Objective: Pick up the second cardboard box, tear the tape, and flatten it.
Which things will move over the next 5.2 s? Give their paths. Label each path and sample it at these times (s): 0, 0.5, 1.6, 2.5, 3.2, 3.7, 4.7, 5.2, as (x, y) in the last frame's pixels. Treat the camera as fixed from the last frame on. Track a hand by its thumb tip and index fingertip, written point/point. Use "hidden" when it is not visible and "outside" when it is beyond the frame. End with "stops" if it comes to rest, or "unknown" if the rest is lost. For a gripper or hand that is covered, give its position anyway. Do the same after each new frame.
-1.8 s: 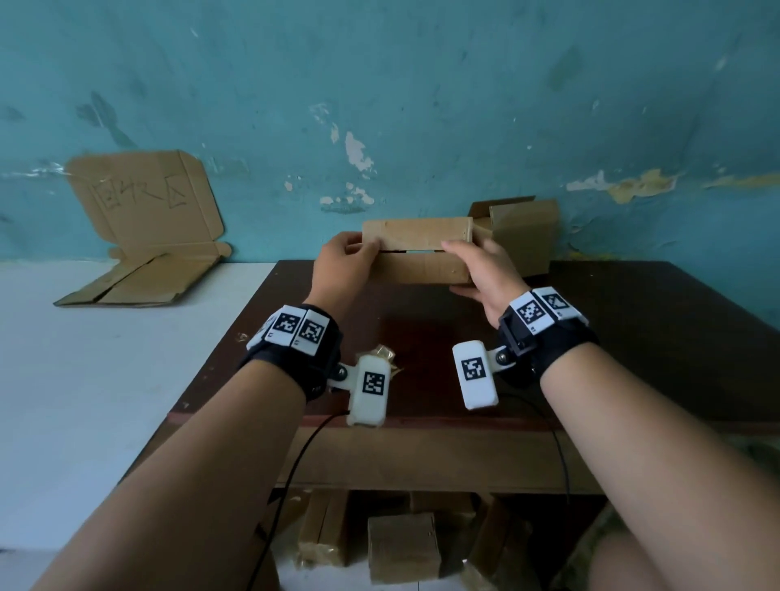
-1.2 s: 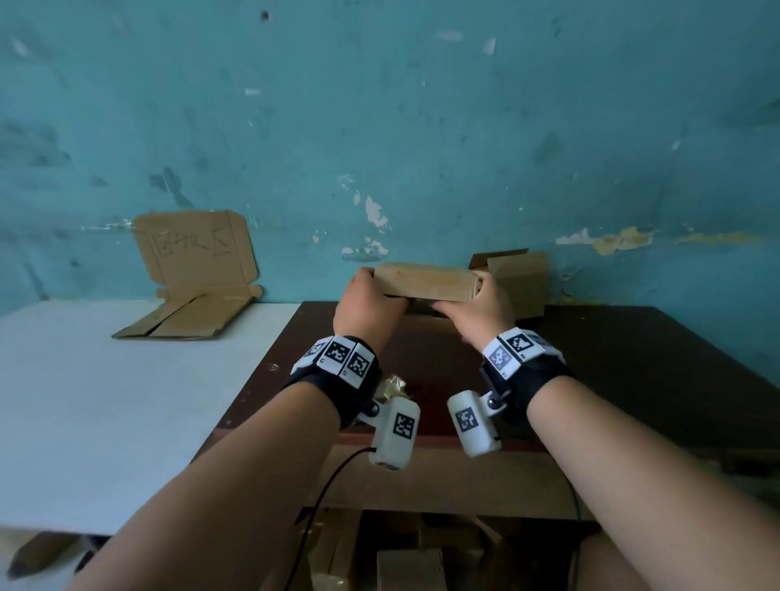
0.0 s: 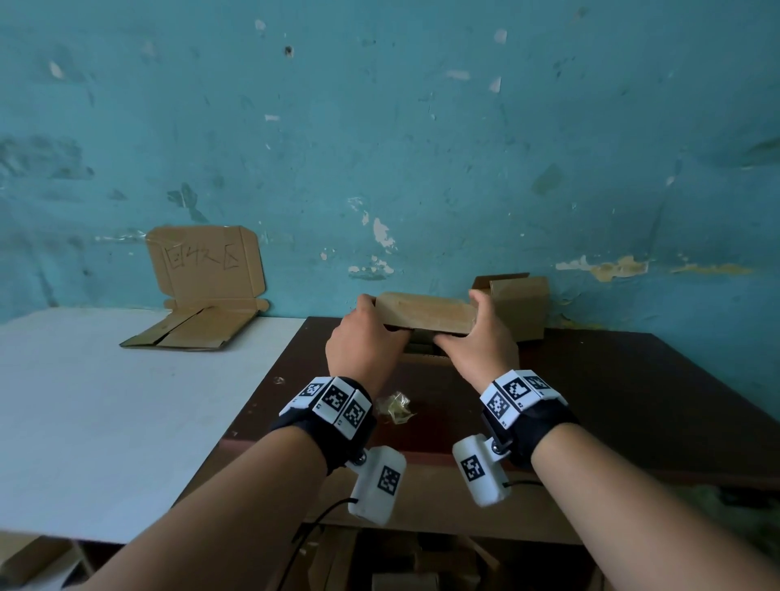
wide brown cardboard box: (425, 319) (424, 304) (395, 326) (419, 342) (434, 346) (441, 343) (417, 336) (422, 322)
left hand: (403, 327)/(379, 312) (403, 353)/(364, 297) (379, 323)/(371, 331) (402, 346)/(388, 354) (388, 347)/(392, 356) (405, 343)/(409, 331) (345, 350)/(368, 335) (363, 338)/(374, 298)
right hand: (433, 330)/(468, 292) (459, 321)/(471, 320) (425, 330)/(445, 313) (434, 329)/(466, 329) (449, 331)/(474, 328) (453, 337)/(467, 336) (475, 339)/(459, 308) (474, 329)/(473, 305)

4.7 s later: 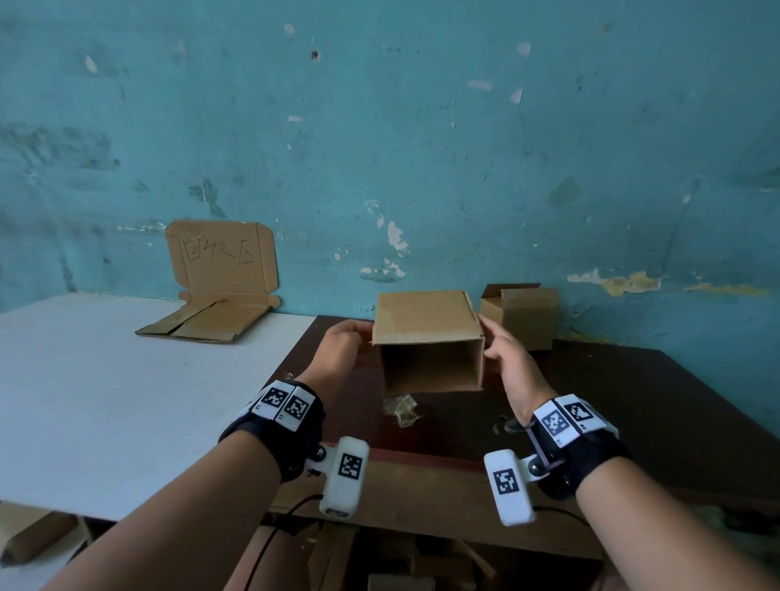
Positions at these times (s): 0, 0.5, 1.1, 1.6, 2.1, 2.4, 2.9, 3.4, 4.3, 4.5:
wide brown cardboard box: (428, 340) (434, 326) (415, 336) (417, 340) (445, 346) (443, 347) (432, 346) (428, 344) (415, 357) (415, 365)
left hand: (356, 350)/(379, 336) (374, 339)/(387, 300) (394, 335)/(385, 330) (394, 338)/(384, 338) (404, 344)/(401, 352) (398, 342)/(396, 354) (389, 341)/(393, 348) (382, 315)/(380, 321) (393, 377)/(361, 363) (373, 344)/(361, 363)
right hand: (486, 346)/(471, 314) (484, 336)/(484, 312) (458, 361)/(469, 320) (435, 344)/(452, 318) (446, 340)/(475, 324) (452, 340)/(475, 332) (464, 351)/(478, 309) (466, 366)/(472, 322) (461, 378)/(469, 352) (456, 364)/(458, 369)

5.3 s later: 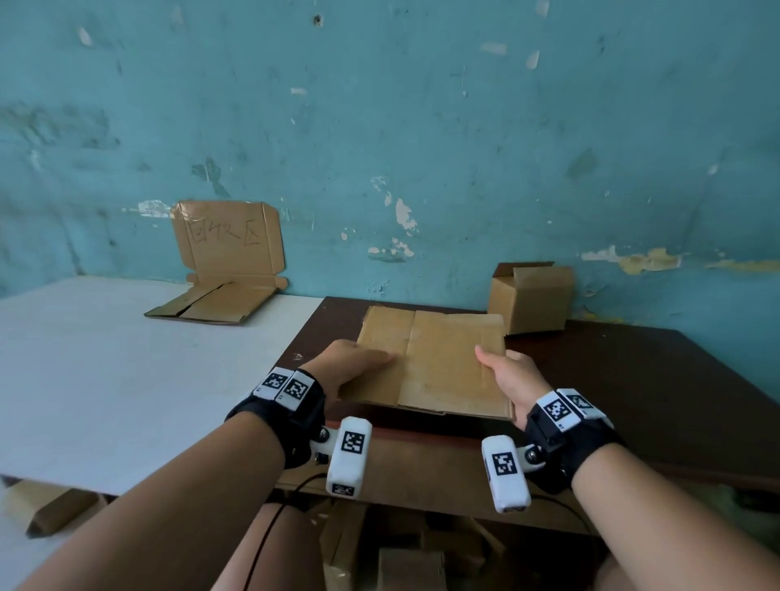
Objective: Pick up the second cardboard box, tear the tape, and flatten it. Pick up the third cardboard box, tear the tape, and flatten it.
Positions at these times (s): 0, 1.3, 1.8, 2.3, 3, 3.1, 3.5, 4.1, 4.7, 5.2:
wide brown cardboard box: (429, 361) (407, 326) (376, 324) (349, 318) (222, 294) (218, 294) (210, 297) stops
left hand: (393, 356)/(377, 364) (341, 321)/(340, 344) (354, 339)/(349, 348) (329, 328)/(326, 336) (211, 299)/(210, 301) (204, 300)/(205, 302) (186, 307)/(186, 313) (200, 300)/(205, 302) (368, 311)/(369, 313) (414, 318)/(413, 320)
right hand: (477, 346)/(491, 357) (448, 337)/(444, 342) (410, 332)/(413, 337) (381, 327)/(378, 332) (268, 293)/(272, 296) (262, 295)/(264, 298) (264, 296)/(265, 299) (325, 297)/(324, 298) (412, 311)/(410, 313) (485, 307)/(495, 283)

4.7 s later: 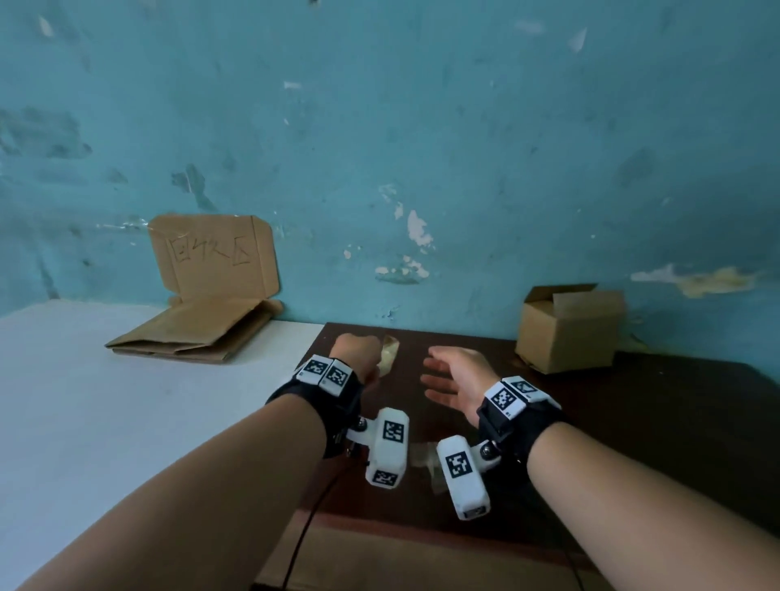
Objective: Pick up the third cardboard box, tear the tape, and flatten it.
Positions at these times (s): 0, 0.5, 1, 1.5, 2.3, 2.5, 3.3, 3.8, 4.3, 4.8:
small taped cardboard box: (569, 329) (569, 329) (569, 325) (573, 327) (452, 313) (450, 312) (452, 314) (450, 320) (422, 319) (442, 338)
left hand: (376, 350)/(378, 353) (433, 358)/(432, 363) (436, 366)/(440, 370) (430, 371)/(430, 379) (452, 297)/(441, 318) (429, 270)/(429, 288) (436, 288)/(405, 267) (397, 285)/(403, 288) (396, 305)/(381, 306) (367, 281)/(393, 318)
right hand: (431, 352)/(428, 354) (522, 346)/(533, 315) (544, 333)/(554, 291) (541, 311)/(564, 305) (531, 329)/(520, 315) (520, 340)/(502, 310) (493, 317)/(478, 344) (517, 326)/(490, 361) (509, 340)/(507, 336) (529, 305)/(505, 323)

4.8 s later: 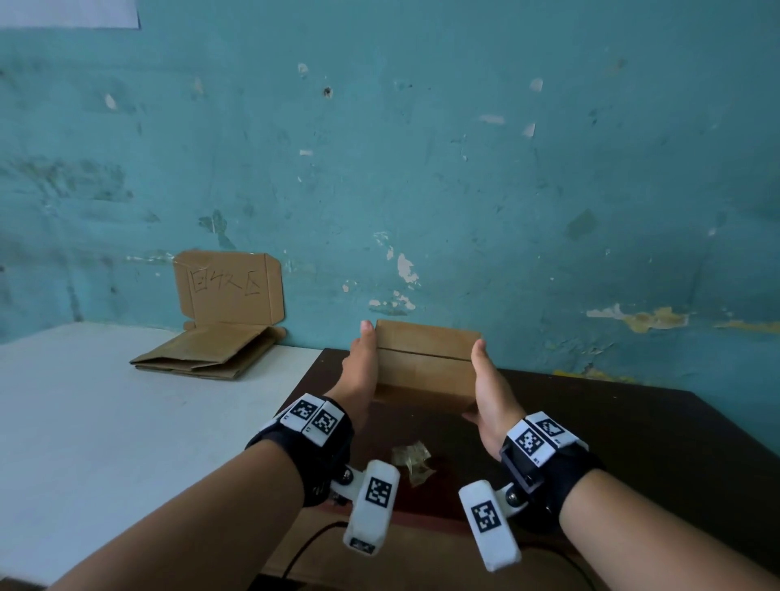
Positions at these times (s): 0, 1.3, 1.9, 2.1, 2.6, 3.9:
small taped cardboard box: (425, 362) (442, 364) (445, 364) (447, 359) (442, 371) (459, 382)
left hand: (360, 308)/(381, 341) (380, 320)/(406, 344) (423, 335)/(419, 334) (416, 334)/(419, 334) (407, 347)/(401, 338) (392, 378)/(401, 368)
right hand: (482, 330)/(471, 346) (500, 327)/(470, 342) (451, 350)/(466, 341) (471, 345)/(469, 337) (474, 359)/(486, 345) (491, 366)/(504, 352)

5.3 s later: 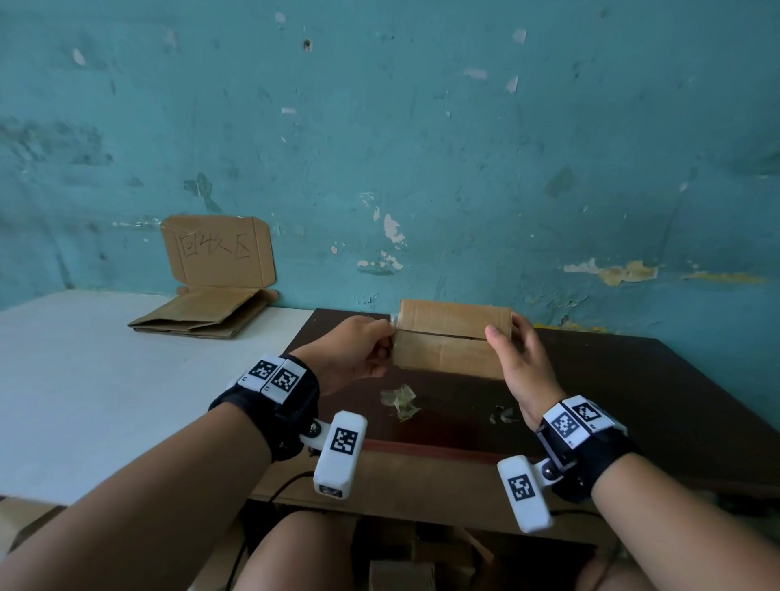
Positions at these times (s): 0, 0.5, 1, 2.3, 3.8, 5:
small taped cardboard box: (452, 338) (448, 336) (437, 339) (441, 345) (431, 335) (410, 351)
left hand: (393, 330)/(393, 341) (387, 320)/(388, 334) (381, 323)/(376, 340) (388, 326)/(388, 330) (390, 309)/(398, 322) (406, 350)/(377, 322)
right hand: (486, 326)/(493, 311) (477, 324)/(490, 313) (459, 335)/(483, 319) (458, 342)/(486, 329) (462, 330)/(476, 323) (442, 358)/(438, 367)

